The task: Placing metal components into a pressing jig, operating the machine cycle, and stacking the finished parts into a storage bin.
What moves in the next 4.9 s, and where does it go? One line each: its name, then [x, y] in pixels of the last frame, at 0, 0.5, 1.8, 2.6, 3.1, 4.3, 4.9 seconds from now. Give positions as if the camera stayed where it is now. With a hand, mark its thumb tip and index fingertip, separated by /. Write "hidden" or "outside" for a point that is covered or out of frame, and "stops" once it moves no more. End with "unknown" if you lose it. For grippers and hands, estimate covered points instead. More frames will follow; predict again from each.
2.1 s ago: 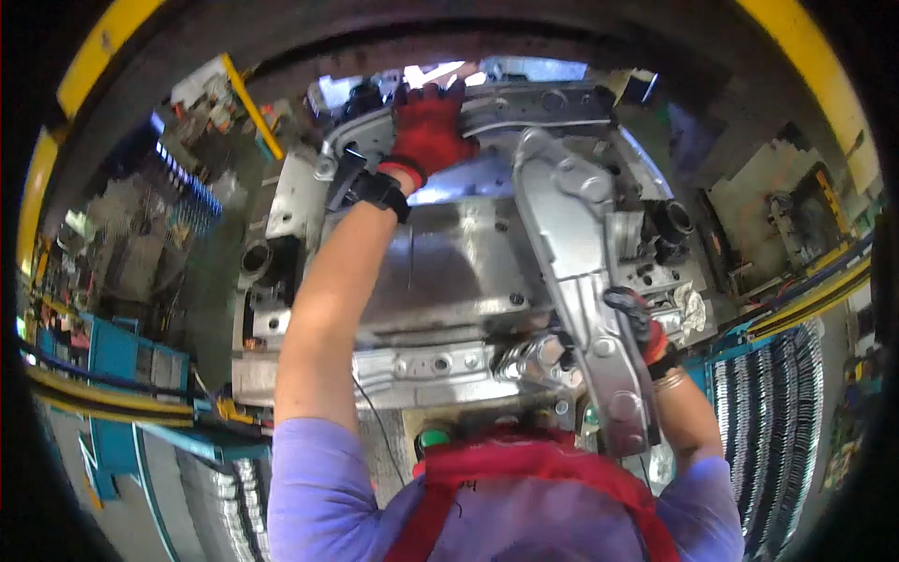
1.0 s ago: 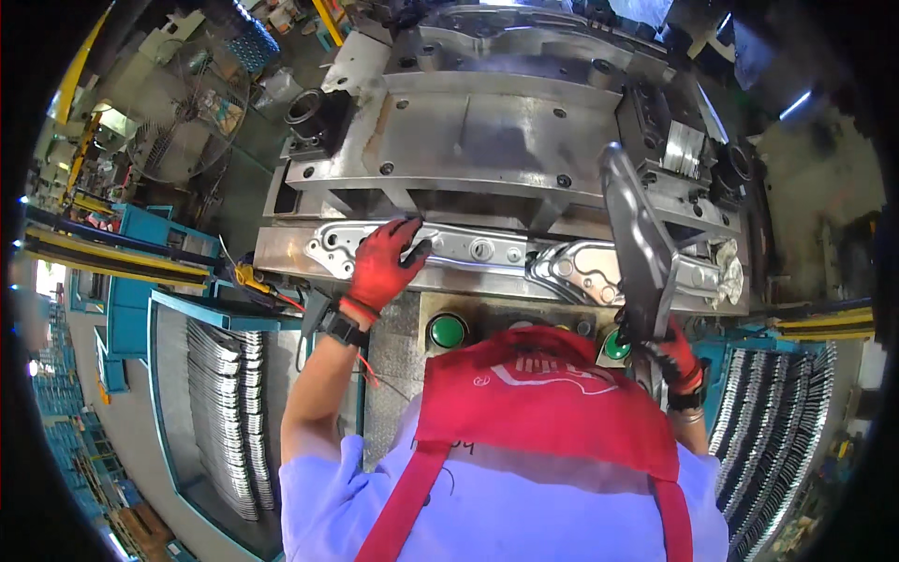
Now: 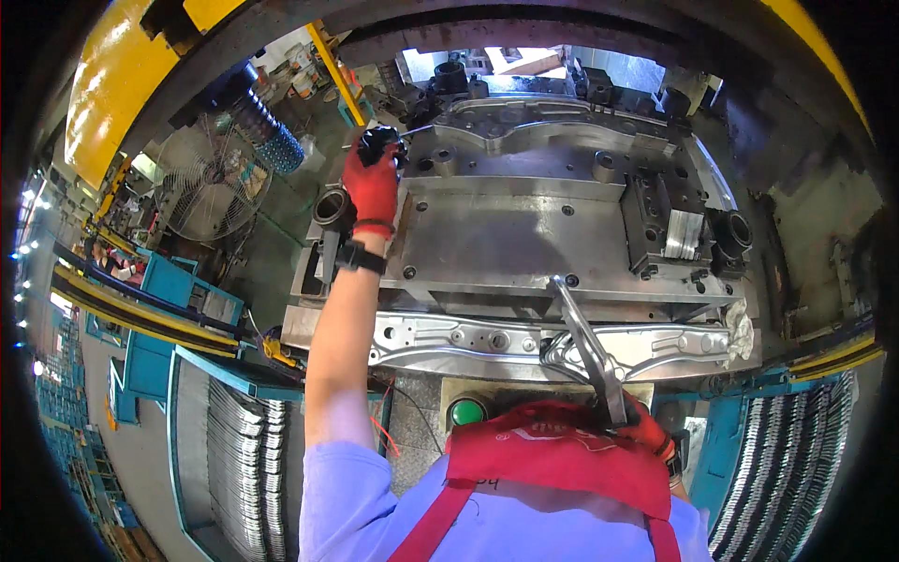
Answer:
stamped metal bracket: [593, 358] [593, 359] [581, 366] [634, 339] [565, 162] [542, 114] [554, 119]
thin metal rod: [414, 131] [430, 114] hidden [496, 220] [484, 228] stops
left hand: [388, 144]/[382, 132] [424, 115]/[416, 99] [444, 100]/[436, 88] [484, 240]/[493, 214] [474, 300]/[472, 266] [419, 367]/[405, 344] [467, 416]/[456, 397]
right hand: [610, 439]/[610, 386] [605, 439]/[610, 395] [595, 438]/[601, 391] [638, 441]/[643, 374] [586, 217]/[609, 131] [559, 157]/[562, 102] [620, 420]/[656, 403]

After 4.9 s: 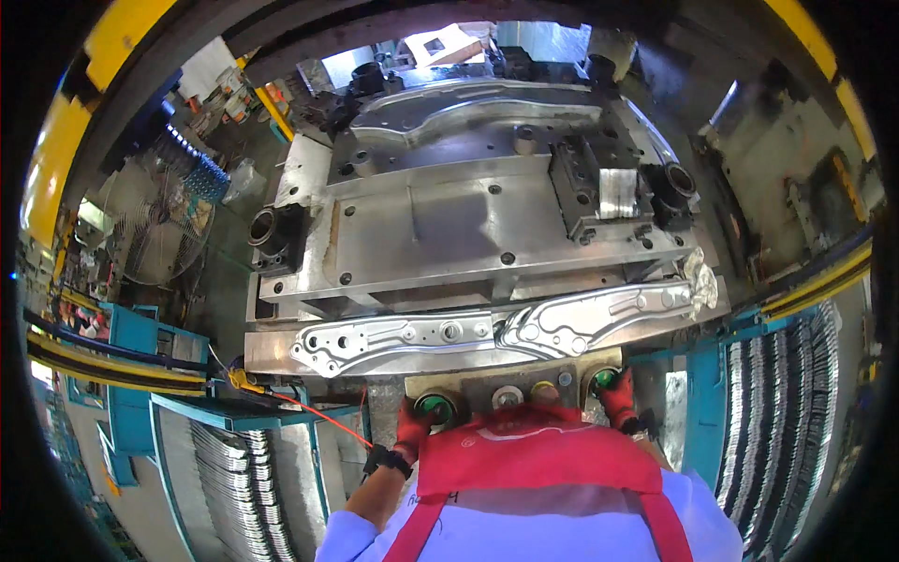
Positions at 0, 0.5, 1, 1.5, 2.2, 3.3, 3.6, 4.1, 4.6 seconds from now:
stamped metal bracket: [471, 101] [471, 101] [471, 101] [471, 101] [471, 101] [406, 156] [380, 335] [389, 329] [388, 333]
stamped metal bracket: [597, 312] [597, 312] [597, 312] [603, 314] [648, 280] [662, 245] [662, 245] [499, 124] [455, 100]
left hand: [438, 412]/[423, 396] [444, 404]/[428, 387] [443, 403]/[428, 389] [428, 409]/[412, 395] [406, 294]/[386, 253] [401, 191]/[382, 117] [372, 369]/[352, 307] [389, 359]/[377, 319] [374, 359]/[360, 332]
right hand: [594, 388]/[628, 364] [596, 375]/[623, 354] [603, 378]/[620, 362] [615, 336]/[621, 289] [657, 241]/[621, 242] [678, 319]/[661, 301] [680, 338]/[672, 298] [518, 168]/[525, 86] [480, 125]/[460, 76]

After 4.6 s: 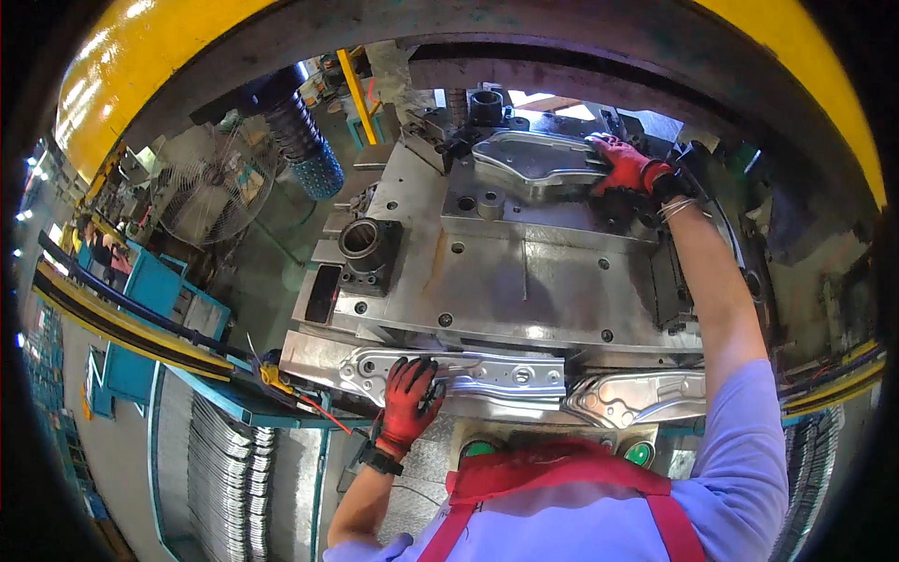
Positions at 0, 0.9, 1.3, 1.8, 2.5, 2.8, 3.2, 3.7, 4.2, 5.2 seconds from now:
stamped metal bracket: [576, 159] [568, 157] [578, 158] [578, 158] [578, 158] [578, 158] [578, 158] [578, 158] [578, 158] [514, 286]
stamped metal bracket: [657, 392] [657, 392] [657, 392] [657, 392] [657, 392] [657, 392] [655, 395] [672, 398] [749, 317] [747, 362]
left hand: [440, 396]/[435, 368] [416, 441]/[406, 419] [435, 453]/[424, 437] [461, 447]/[446, 431] [469, 446]/[460, 429] [463, 444]/[451, 428] [456, 444]/[441, 426] [439, 450]/[429, 431] [559, 246]/[562, 200] [499, 327]/[513, 252]
right hand: [597, 192]/[587, 136] [591, 186]/[585, 137] [596, 290]/[597, 238] [615, 461]/[654, 445] [618, 459]/[653, 444] [619, 457]/[653, 442] [651, 410]/[673, 370] [665, 436]/[684, 375] [731, 246]/[702, 210] [722, 443]/[724, 400]

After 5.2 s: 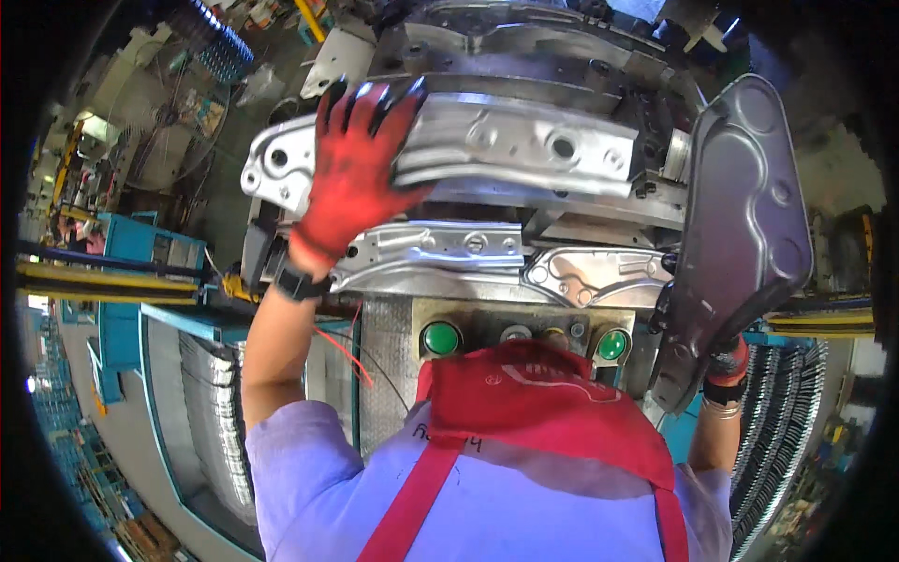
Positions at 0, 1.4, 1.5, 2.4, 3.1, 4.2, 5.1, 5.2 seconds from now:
stamped metal bracket: [442, 140] [408, 247] stops
stamped metal bracket: [730, 246] [533, 12] [531, 12] [506, 23] [532, 23] stops
stamped metal bracket: [618, 271] [618, 271] [618, 271] [618, 271] [618, 271] [618, 271] [618, 288] [627, 231]
left hand: [423, 184]/[420, 92] [390, 273]/[368, 240] [391, 274]/[370, 240] [375, 278]/[363, 255] [409, 330]/[396, 313] [419, 335]/[409, 317] [385, 338]/[373, 321] [382, 295]/[369, 270]
right hand: [704, 338]/[705, 288] [549, 41]/[541, 6] [550, 45]/[539, 0] [534, 43]/[524, 1] [646, 315]/[656, 298] [594, 342]/[629, 329] [638, 329]/[647, 263] [654, 314]/[647, 254]

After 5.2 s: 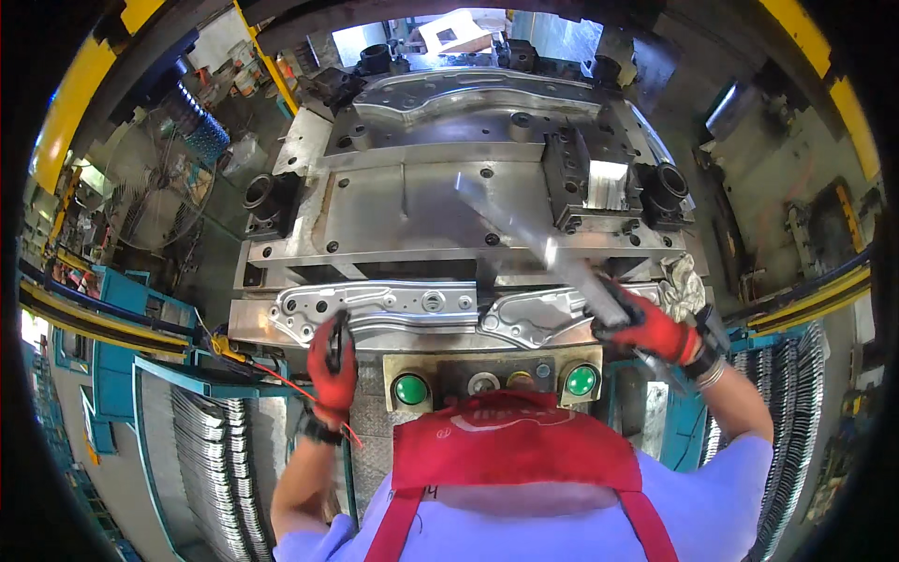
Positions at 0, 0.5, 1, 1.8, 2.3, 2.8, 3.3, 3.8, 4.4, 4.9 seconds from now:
stamped metal bracket: [471, 87] [468, 83] [459, 72] [366, 301] [374, 302] stops
stamped metal bracket: [569, 267] [619, 179] [550, 228] [620, 219] [480, 94] [467, 88] [471, 93] [466, 87] stops
left hand: [347, 345]/[335, 322] [458, 118]/[452, 75] [458, 96]/[444, 45] [353, 329]/[342, 279] [353, 329]/[338, 297] [347, 336]/[333, 309] [341, 347]/[318, 323] [400, 398]/[394, 386] stops
right hand: [601, 339]/[589, 285] [581, 123]/[558, 112] [568, 276]/[555, 262] [634, 302]/[631, 257] [492, 129]/[499, 63] [492, 107]/[477, 63] [495, 121]/[488, 75] [587, 377]/[608, 370] [568, 386]/[607, 367] [569, 386]/[606, 366]

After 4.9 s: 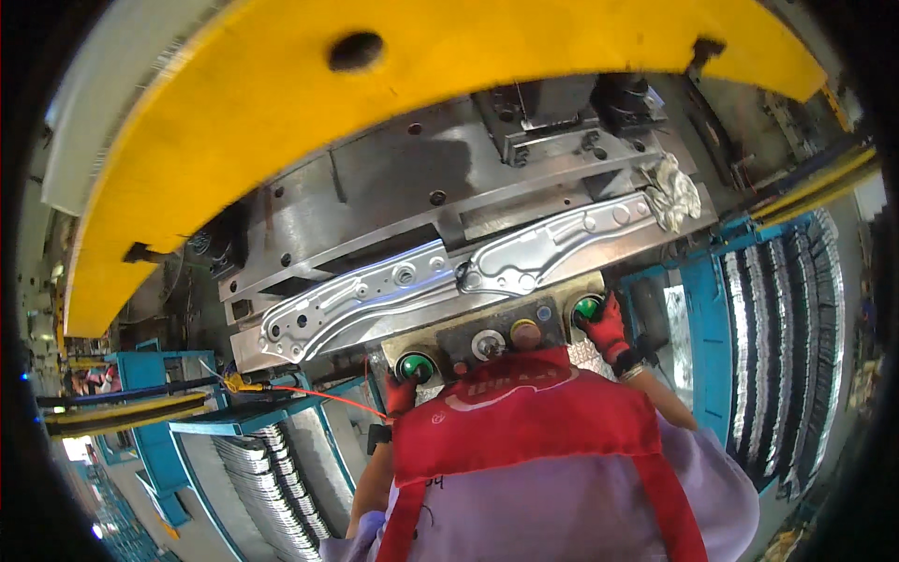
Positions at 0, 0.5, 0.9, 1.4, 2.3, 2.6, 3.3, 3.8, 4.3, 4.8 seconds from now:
stamped metal bracket: [378, 48] [378, 48] [378, 48] [378, 48] [375, 38] [391, 38] [322, 214] [345, 297] [331, 306] [331, 306]
stamped metal bracket: [559, 242] [559, 242] [564, 248] [469, 185] [485, 168] [538, 209] [577, 183] [549, 227] [517, 245] [495, 238]
thin metal rod: [336, 176] [336, 176] [336, 176] [336, 176] [336, 176] [336, 176] [336, 176] [336, 176] [336, 176] [299, 182]
left hand: [415, 373]/[402, 362] [417, 376]/[401, 361] [393, 391]/[376, 380] [315, 274]/[288, 244] [380, 48]/[356, 7] [391, 63]/[370, 25] [314, 267]/[267, 196] [346, 328]/[330, 294] [346, 224]/[322, 206] [312, 182]/[298, 182]
right hand: [578, 320]/[612, 290] [590, 257]/[586, 210] [602, 267]/[584, 212] [581, 173]/[537, 176] [564, 215]/[551, 212] [600, 284]/[587, 278] [633, 287]/[624, 254] [609, 314]/[602, 310] [583, 332]/[570, 289] [568, 328]/[552, 289]

